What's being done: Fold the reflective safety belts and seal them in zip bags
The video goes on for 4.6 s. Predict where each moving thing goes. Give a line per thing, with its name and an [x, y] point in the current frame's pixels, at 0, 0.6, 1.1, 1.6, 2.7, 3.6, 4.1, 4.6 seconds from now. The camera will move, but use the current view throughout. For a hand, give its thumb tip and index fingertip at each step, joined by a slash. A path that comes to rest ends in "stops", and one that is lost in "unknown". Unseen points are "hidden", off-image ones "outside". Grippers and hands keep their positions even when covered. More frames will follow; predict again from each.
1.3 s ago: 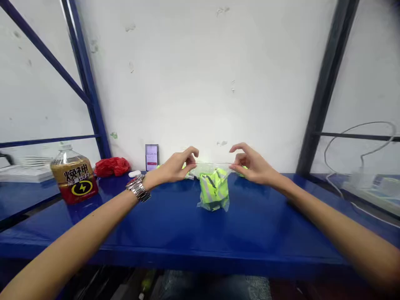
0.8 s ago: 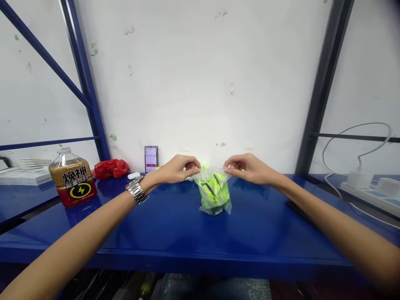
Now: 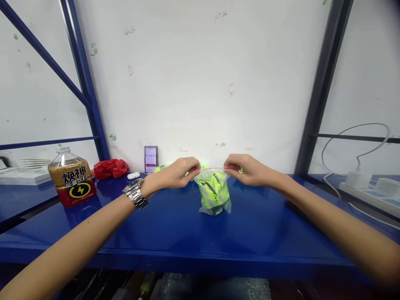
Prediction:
left hand: [200, 172]/[198, 175] [203, 173]/[200, 176] [205, 174]/[202, 177] [206, 176]/[204, 178] [208, 176]/[207, 179] [212, 177]/[211, 179] stops
right hand: [226, 171]/[228, 174] [222, 172]/[224, 175] [222, 174]/[223, 176] [217, 175]/[218, 177] [224, 176]/[225, 177] [222, 176]/[223, 177] [222, 176]/[222, 178] [221, 175]/[220, 179]

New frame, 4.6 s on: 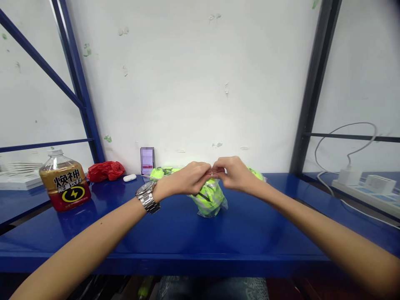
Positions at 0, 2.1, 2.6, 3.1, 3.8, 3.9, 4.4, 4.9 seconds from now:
zip bag packed with a reflective belt: [209, 197] [215, 174] stops
neon reflective belt with black buckle: [256, 175] [256, 175] [245, 175] [246, 159] [189, 184] [189, 184] [190, 185] [195, 188]
clear zip bag: [257, 176] [257, 176] [246, 176] [246, 159] [191, 186] [192, 186] [192, 186] [199, 191]
right hand: [218, 175]/[216, 180] [222, 186]/[223, 184] [237, 175]/[239, 172] [249, 165]/[254, 160] [205, 186]/[208, 185] [203, 188]/[208, 193] [204, 197]/[207, 200] [215, 187]/[216, 186]

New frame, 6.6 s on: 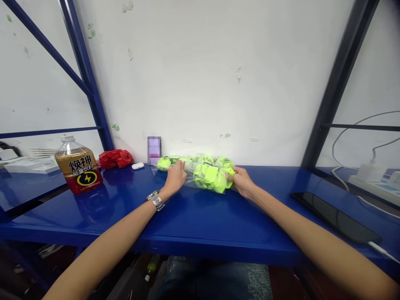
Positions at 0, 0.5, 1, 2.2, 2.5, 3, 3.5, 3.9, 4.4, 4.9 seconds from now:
neon reflective belt with black buckle: [211, 177] [212, 176] [204, 183] [212, 185] [201, 183] [212, 184] [217, 187] [210, 169] [219, 185] [229, 180]
clear zip bag: [199, 174] [189, 170] [177, 158] [248, 168] [267, 176] stops
left hand: [184, 163]/[185, 168] [173, 161]/[173, 162] [153, 153]/[157, 159] [201, 191]/[204, 172] [199, 170]/[199, 170] [191, 164]/[189, 164] [215, 208]/[214, 181] [196, 190]/[189, 171] [186, 195]/[189, 196] [201, 195]/[215, 186]
right hand: [223, 176]/[226, 172] [225, 174]/[228, 172] [225, 177]/[228, 173] [253, 159]/[253, 157] [213, 189]/[211, 168] [230, 165]/[231, 169] [222, 185]/[223, 182] [228, 146]/[228, 146] [238, 152]/[250, 142] [208, 202]/[221, 201]

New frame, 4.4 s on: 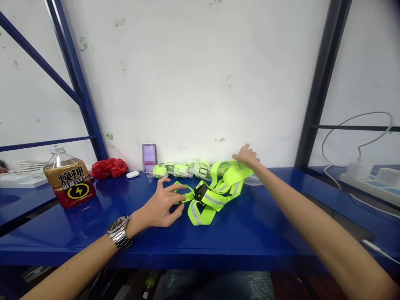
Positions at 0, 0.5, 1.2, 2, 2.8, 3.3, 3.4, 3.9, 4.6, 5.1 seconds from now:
neon reflective belt with black buckle: [216, 190] [225, 185] [227, 186] [228, 186] [226, 185] [221, 183] stops
left hand: [182, 204]/[185, 204] [198, 202]/[211, 192] [205, 199]/[203, 185] [204, 197]/[206, 186] [203, 192]/[200, 179] [199, 189]/[191, 180] [202, 192]/[195, 181] [204, 196]/[199, 186] [205, 196]/[200, 186] [207, 201]/[203, 189]
right hand: [233, 156]/[244, 145] [205, 209]/[218, 207] [213, 182]/[208, 173] [214, 189]/[213, 187] [218, 189]/[216, 176] [227, 181]/[229, 171] [223, 186]/[224, 175] [223, 193]/[222, 182] [221, 194]/[220, 184] [219, 197]/[212, 171]

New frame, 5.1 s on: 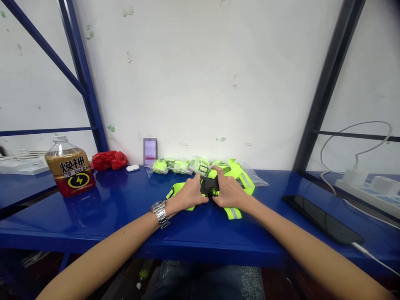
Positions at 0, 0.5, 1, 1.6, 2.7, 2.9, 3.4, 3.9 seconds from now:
neon reflective belt with black buckle: [219, 183] [217, 182] [216, 182] [218, 179] [212, 174] [213, 175] [217, 175] [218, 179]
left hand: [205, 198]/[201, 186] [216, 196]/[217, 194] [216, 185]/[217, 187] [206, 155]/[207, 158] [203, 162]/[201, 159] [207, 166]/[206, 163] [208, 181]/[210, 175] [207, 200]/[212, 201]
right hand: [217, 194]/[211, 169] [220, 181]/[221, 170] [217, 179]/[222, 170] [216, 182]/[216, 173] [221, 165]/[218, 169] [221, 166]/[220, 163] [224, 178]/[219, 174] [215, 195]/[214, 198]

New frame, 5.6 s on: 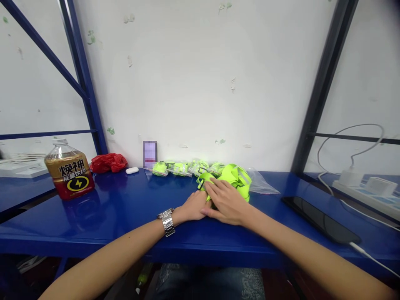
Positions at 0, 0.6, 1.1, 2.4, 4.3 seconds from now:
neon reflective belt with black buckle: [225, 182] [226, 185] [227, 190] [200, 187] [193, 182]
right hand: [203, 215]/[199, 190] [215, 211]/[214, 199] [231, 184]/[237, 173] [215, 204]/[222, 208] [204, 170]/[194, 187]

